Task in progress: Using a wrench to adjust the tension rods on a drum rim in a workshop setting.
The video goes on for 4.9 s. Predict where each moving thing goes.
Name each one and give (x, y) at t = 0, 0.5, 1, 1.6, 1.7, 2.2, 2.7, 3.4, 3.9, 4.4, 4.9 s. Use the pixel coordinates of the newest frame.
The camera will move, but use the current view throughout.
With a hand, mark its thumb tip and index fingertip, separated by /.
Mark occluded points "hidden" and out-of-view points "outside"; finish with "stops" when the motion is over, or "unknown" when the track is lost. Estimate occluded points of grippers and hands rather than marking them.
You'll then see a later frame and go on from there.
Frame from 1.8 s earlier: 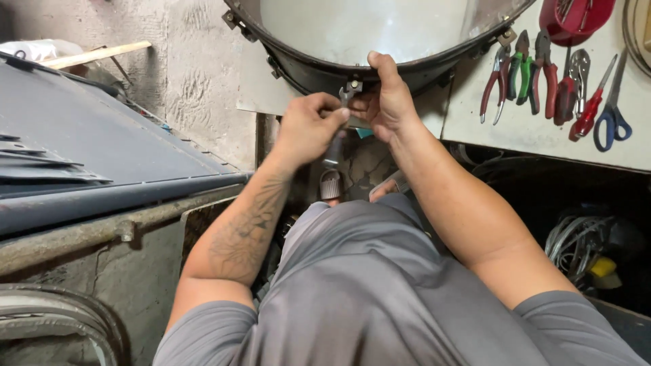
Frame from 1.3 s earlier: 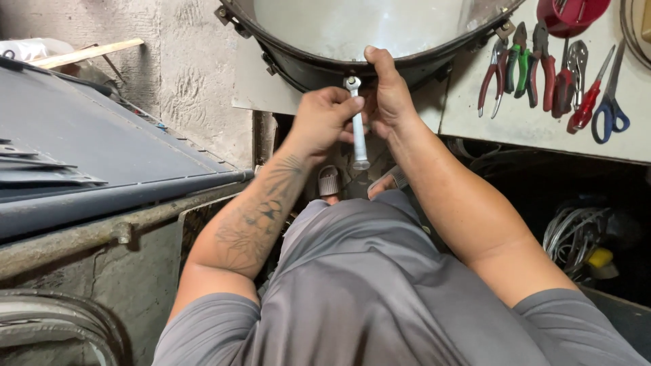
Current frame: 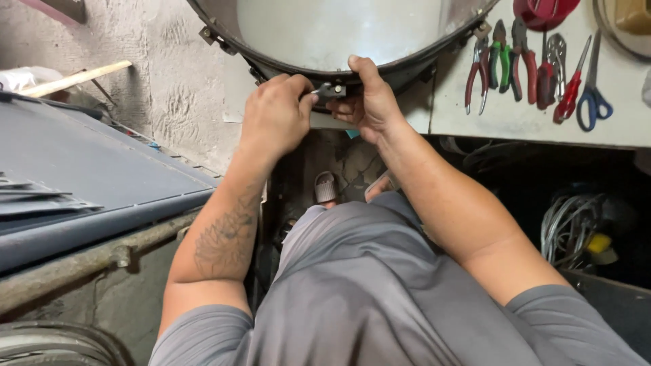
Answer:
silver combination wrench: (303, 98) (358, 126) (306, 102) (350, 129) (356, 126) (311, 107) (348, 131) (367, 120) (310, 101) (354, 126) (336, 127)
left hand: (313, 96)/(310, 94) (353, 102)/(351, 111) (321, 100)/(318, 100) (349, 107)/(347, 111) (350, 103)/(347, 111) (320, 103)/(315, 98) (348, 106)/(346, 111) (353, 93)/(352, 107) (319, 96)/(310, 97) (349, 99)/(349, 106) (343, 101)/(340, 105)
right hand: (353, 59)/(338, 78) (351, 57)/(349, 97) (352, 60)/(339, 79) (352, 58)/(347, 88) (352, 57)/(348, 92) (352, 58)/(340, 83) (352, 57)/(347, 91) (349, 55)/(345, 94) (354, 59)/(337, 81) (351, 56)/(348, 99) (351, 56)/(345, 81)

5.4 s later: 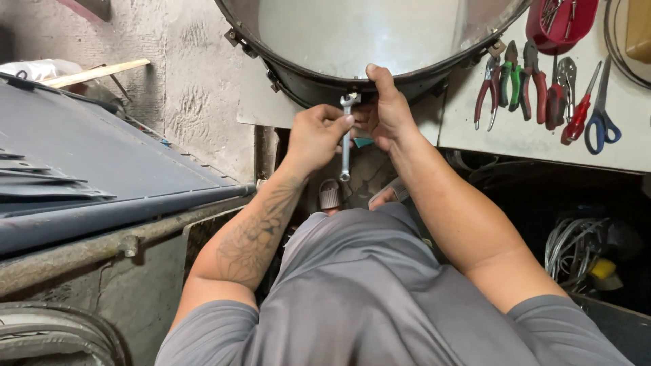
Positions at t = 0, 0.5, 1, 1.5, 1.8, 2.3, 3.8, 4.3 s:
silver combination wrench: (346, 137) (379, 127) (324, 104) (373, 131) (350, 134) (344, 137) (373, 131) (323, 96)
left hand: (352, 117)/(349, 122) (371, 102)/(366, 115) (334, 103)/(329, 102) (370, 108)/(366, 116) (361, 112)/(355, 116) (351, 121)/(347, 123) (368, 109)/(365, 117) (329, 95)/(320, 97)
right hand: (371, 67)/(355, 93) (370, 66)/(368, 101) (371, 68)/(353, 87) (370, 66)/(368, 104) (371, 67)/(361, 89) (370, 67)/(354, 94) (368, 66)/(362, 99) (368, 66)/(350, 87)

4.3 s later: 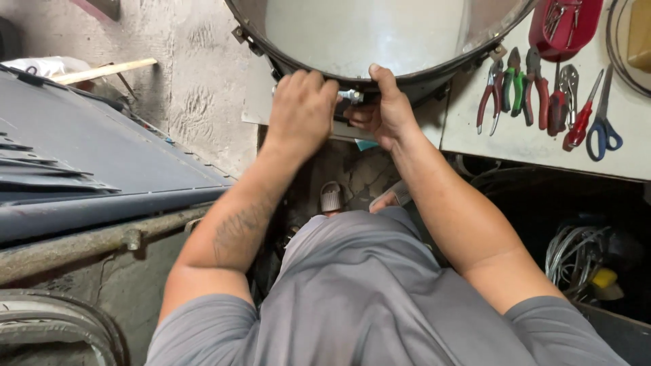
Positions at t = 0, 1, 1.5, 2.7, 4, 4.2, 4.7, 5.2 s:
silver combination wrench: (330, 96) (326, 97) (360, 135) (354, 132) (374, 128) (328, 114) (344, 131) (378, 128)
left hand: (335, 95)/(326, 97) (336, 97)/(326, 98) (365, 115)/(363, 119) (362, 116)/(361, 123) (369, 99)/(370, 115) (348, 104)/(338, 115) (349, 119)/(351, 123) (371, 104)/(370, 116)
right hand: (374, 66)/(356, 87) (373, 68)/(357, 86) (373, 66)/(368, 93) (374, 68)/(362, 98) (372, 68)/(368, 92) (374, 69)/(356, 90) (373, 67)/(355, 95) (371, 66)/(363, 99)

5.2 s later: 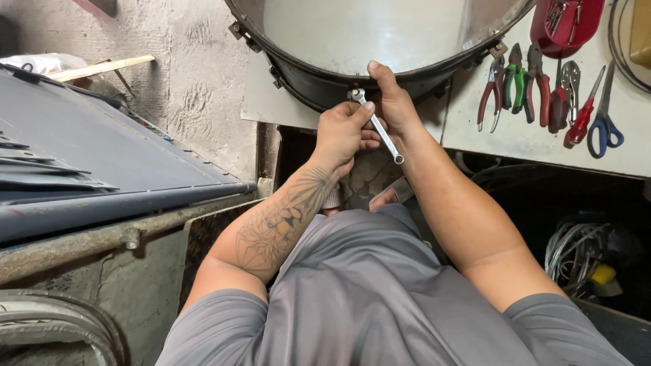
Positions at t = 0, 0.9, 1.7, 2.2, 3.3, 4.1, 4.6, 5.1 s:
silver combination wrench: (378, 126) (366, 128) (335, 124) (374, 126) (374, 127) (362, 131) (325, 101) (351, 131)
left hand: (372, 102)/(371, 115) (365, 112)/(366, 118) (339, 118)/(338, 118) (371, 108)/(366, 116) (371, 108)/(368, 114) (364, 113)/(364, 121) (335, 99)/(330, 104) (355, 119)/(354, 123)
right hand: (372, 63)/(364, 97) (373, 63)/(365, 96) (373, 64)/(355, 86) (373, 63)/(370, 96) (372, 62)/(370, 97) (374, 63)/(359, 94) (374, 63)/(357, 82) (372, 63)/(358, 91)

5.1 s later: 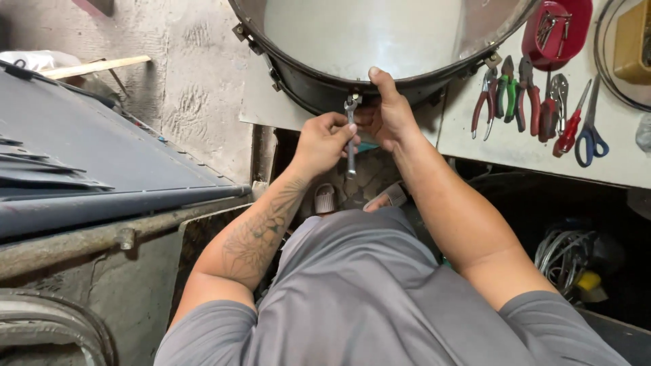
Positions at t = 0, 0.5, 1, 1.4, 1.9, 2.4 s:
silver combination wrench: (350, 136) (371, 131) (324, 93) (342, 127) (360, 132) (323, 112)
left hand: (354, 125)/(353, 128) (369, 112)/(368, 121) (328, 95)/(318, 96) (347, 120)/(345, 121) (359, 117)/(359, 117) (336, 114)/(333, 112)
right hand: (373, 71)/(358, 98) (371, 70)/(368, 107) (373, 67)/(355, 91) (373, 68)/(363, 93) (372, 74)/(364, 96) (372, 68)/(357, 94)

